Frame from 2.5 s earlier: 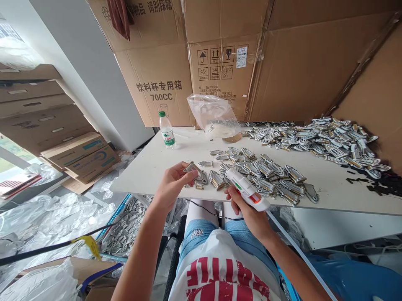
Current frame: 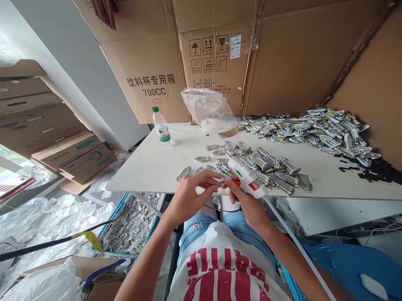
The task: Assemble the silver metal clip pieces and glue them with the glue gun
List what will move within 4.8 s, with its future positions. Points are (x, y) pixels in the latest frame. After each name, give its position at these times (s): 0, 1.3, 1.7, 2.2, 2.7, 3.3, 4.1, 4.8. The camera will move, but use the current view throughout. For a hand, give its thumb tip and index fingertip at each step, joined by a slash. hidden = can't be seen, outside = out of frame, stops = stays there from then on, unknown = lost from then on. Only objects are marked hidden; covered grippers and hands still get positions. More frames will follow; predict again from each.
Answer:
left hand: (219, 186)/(224, 179) (216, 186)/(222, 187) (217, 189)/(216, 194) (214, 183)/(216, 186) (213, 182)/(217, 182) (217, 187)/(214, 191) (213, 179)/(215, 179) (215, 205)/(215, 214)

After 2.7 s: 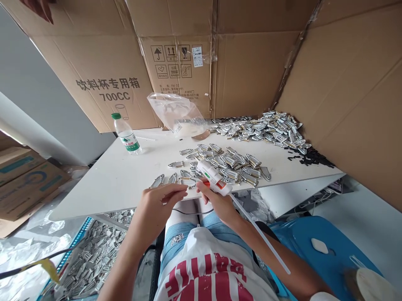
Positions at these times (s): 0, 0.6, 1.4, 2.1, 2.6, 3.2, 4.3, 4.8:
left hand: (183, 191)/(188, 190) (189, 195)/(186, 200) (184, 188)/(187, 187) (189, 214)/(189, 224) (193, 205)/(200, 209) (181, 191)/(189, 193) (181, 185)/(186, 186) (186, 190)/(182, 187)

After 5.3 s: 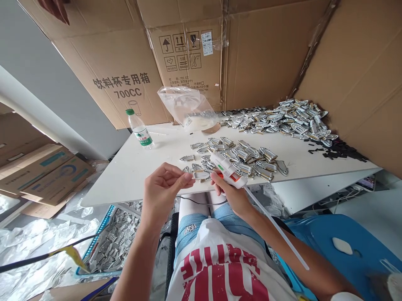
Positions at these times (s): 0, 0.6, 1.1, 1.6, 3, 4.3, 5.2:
left hand: (195, 173)/(184, 177) (172, 161)/(179, 183) (181, 162)/(181, 185) (194, 170)/(192, 184) (204, 182)/(195, 190) (211, 188)/(210, 192) (200, 173)/(200, 173)

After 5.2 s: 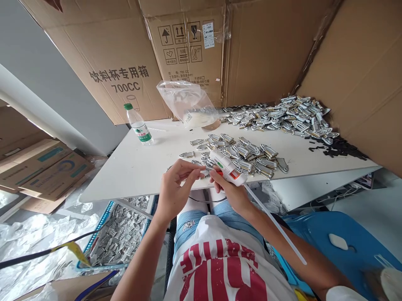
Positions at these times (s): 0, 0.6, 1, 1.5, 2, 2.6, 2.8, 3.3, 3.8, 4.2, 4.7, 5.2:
left hand: (200, 170)/(200, 170) (199, 178)/(204, 182) (204, 187)/(209, 189) (207, 183)/(211, 185) (196, 180)/(200, 180) (194, 177)/(199, 179) (192, 177)/(198, 176) (180, 168)/(189, 169) (184, 171)/(186, 167) (190, 177)/(187, 175) (184, 174)/(187, 173) (183, 175)/(181, 177)

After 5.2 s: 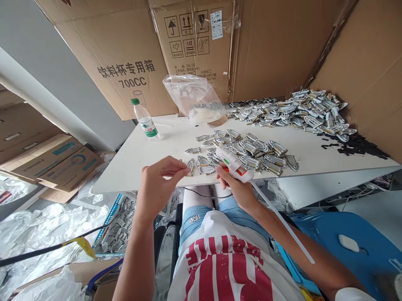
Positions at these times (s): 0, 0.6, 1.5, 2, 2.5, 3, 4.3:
left hand: (190, 169)/(188, 171) (178, 160)/(185, 159) (192, 169)/(189, 165) (192, 167)/(189, 166) (190, 164)/(191, 160) (192, 165)/(190, 161) (192, 169)/(187, 164)

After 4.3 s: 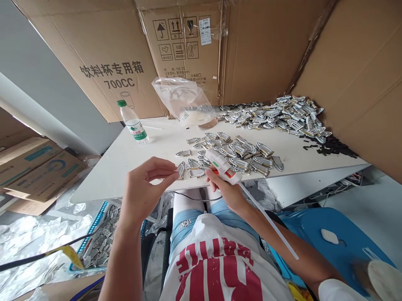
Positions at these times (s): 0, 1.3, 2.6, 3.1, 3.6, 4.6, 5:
left hand: (181, 174)/(175, 169) (149, 179)/(152, 174) (144, 192)/(146, 193) (135, 199)/(148, 191) (150, 185)/(151, 183) (160, 173)/(162, 173) (165, 176)/(162, 174)

